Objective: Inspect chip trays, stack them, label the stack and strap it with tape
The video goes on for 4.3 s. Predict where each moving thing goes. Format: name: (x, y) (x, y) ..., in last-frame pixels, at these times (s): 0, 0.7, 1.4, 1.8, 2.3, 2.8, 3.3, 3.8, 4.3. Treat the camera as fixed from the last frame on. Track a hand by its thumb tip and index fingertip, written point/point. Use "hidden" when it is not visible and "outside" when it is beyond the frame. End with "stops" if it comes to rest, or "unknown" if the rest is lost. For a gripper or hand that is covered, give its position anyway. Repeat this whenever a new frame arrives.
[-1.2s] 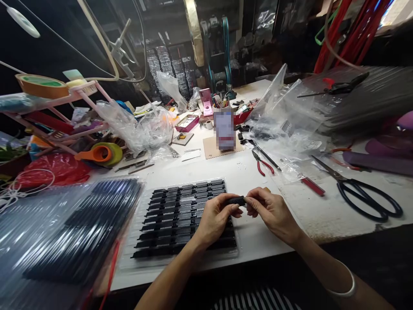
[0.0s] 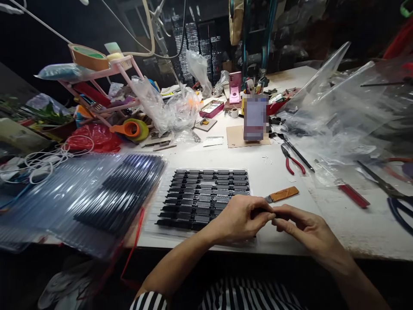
clear plastic tray of black chips: (201, 201) (201, 201) (201, 201) (201, 201) (201, 201) (201, 201) (205, 217) (212, 218) (215, 215)
black chip with metal pins: (271, 215) (253, 209) (254, 191) (257, 187) (253, 187) hidden hidden hidden hidden
orange-handled utility knife: (283, 195) (283, 195) (283, 195) (286, 193) (289, 192) (292, 191) (310, 189) stops
left hand: (275, 216)/(278, 217) (151, 211)/(145, 199) (152, 208)/(151, 199) (150, 211)/(151, 203) (153, 211)/(154, 204) (154, 211)/(155, 205) (163, 213)/(160, 196) (161, 223)/(170, 211) (145, 241)/(150, 226)
right hand: (275, 222)/(267, 211) (260, 213)/(255, 205) (262, 193)/(256, 191) (260, 188)/(260, 187) (259, 186)/(259, 189) (295, 196)/(294, 188) (275, 218)/(270, 201) (275, 219)/(272, 203) (294, 241)/(292, 222)

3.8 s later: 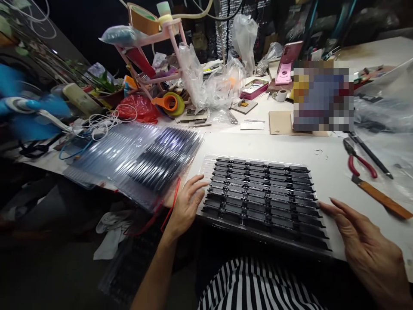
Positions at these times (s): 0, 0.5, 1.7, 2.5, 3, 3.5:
clear plastic tray of black chips: (257, 198) (254, 197) (266, 199) (258, 190) (253, 186) (251, 182)
left hand: (203, 191)/(210, 183) (187, 204)/(189, 192) (194, 186)/(206, 179) (192, 180)/(202, 170) (190, 179)/(201, 170) (186, 180)/(187, 169)
right hand: (332, 216)/(328, 199) (359, 245)/(352, 224) (344, 207)/(338, 200) (325, 204)/(319, 194) (328, 197)/(317, 188) (323, 198)/(311, 186)

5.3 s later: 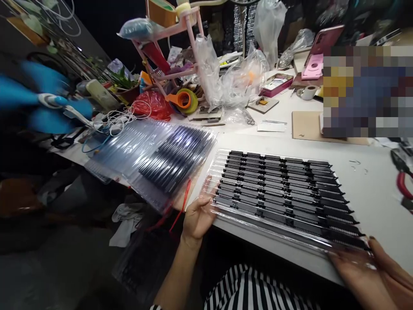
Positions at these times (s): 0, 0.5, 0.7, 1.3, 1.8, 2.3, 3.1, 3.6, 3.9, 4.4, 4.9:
clear plastic tray of black chips: (274, 194) (276, 194) (275, 193) (274, 186) (278, 186) (279, 188) (274, 196) (276, 192) (277, 193) (277, 189) (283, 188)
left hand: (209, 197)/(210, 176) (210, 200)/(210, 176) (210, 199)/(211, 175) (211, 198)/(209, 173) (212, 194)/(212, 177) (213, 195)/(211, 177) (210, 194)/(212, 180) (212, 195)/(212, 180) (212, 194)/(213, 179) (207, 186)/(210, 175) (208, 183)/(212, 174)
right hand: (368, 237)/(348, 220) (368, 235)/(347, 217) (363, 233)/(350, 214) (375, 230)/(358, 210) (376, 236)/(360, 211) (373, 235)/(358, 215) unknown

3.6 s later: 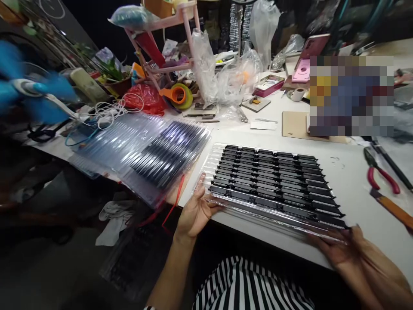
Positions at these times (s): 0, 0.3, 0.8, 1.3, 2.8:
clear plastic tray of black chips: (266, 184) (268, 186) (269, 183) (277, 182) (284, 184)
left hand: (206, 188)/(206, 174) (205, 187)/(206, 173) (201, 179)/(204, 169) stops
right hand: (346, 222)/(333, 208) (341, 227)/(330, 209) (351, 223)/(322, 221) (372, 222)/(330, 225) (372, 233)/(336, 244)

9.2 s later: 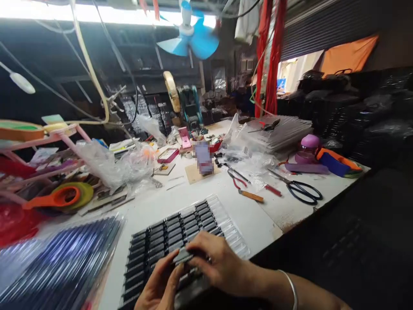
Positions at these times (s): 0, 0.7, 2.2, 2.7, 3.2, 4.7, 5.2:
black chip with metal pins: (183, 257) (199, 264) (208, 196) (204, 200) hidden hidden hidden
black chip with metal pins: hidden hidden hidden hidden outside outside (139, 281)
left hand: (181, 260)/(177, 249) (194, 279)/(196, 272) unknown
right hand: (193, 258)/(186, 253) (207, 258)/(201, 259) (210, 196)/(209, 195) (203, 200)/(203, 198) (221, 197)/(217, 197) unknown

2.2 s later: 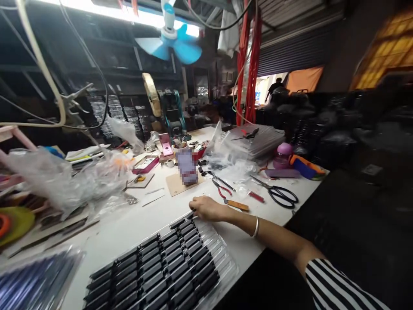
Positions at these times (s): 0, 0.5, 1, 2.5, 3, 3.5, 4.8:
black chip with metal pins: hidden hidden outside outside outside (228, 252) (239, 241)
right hand: (193, 214)/(192, 212) (185, 220)/(184, 218) (205, 216)/(200, 216) unknown

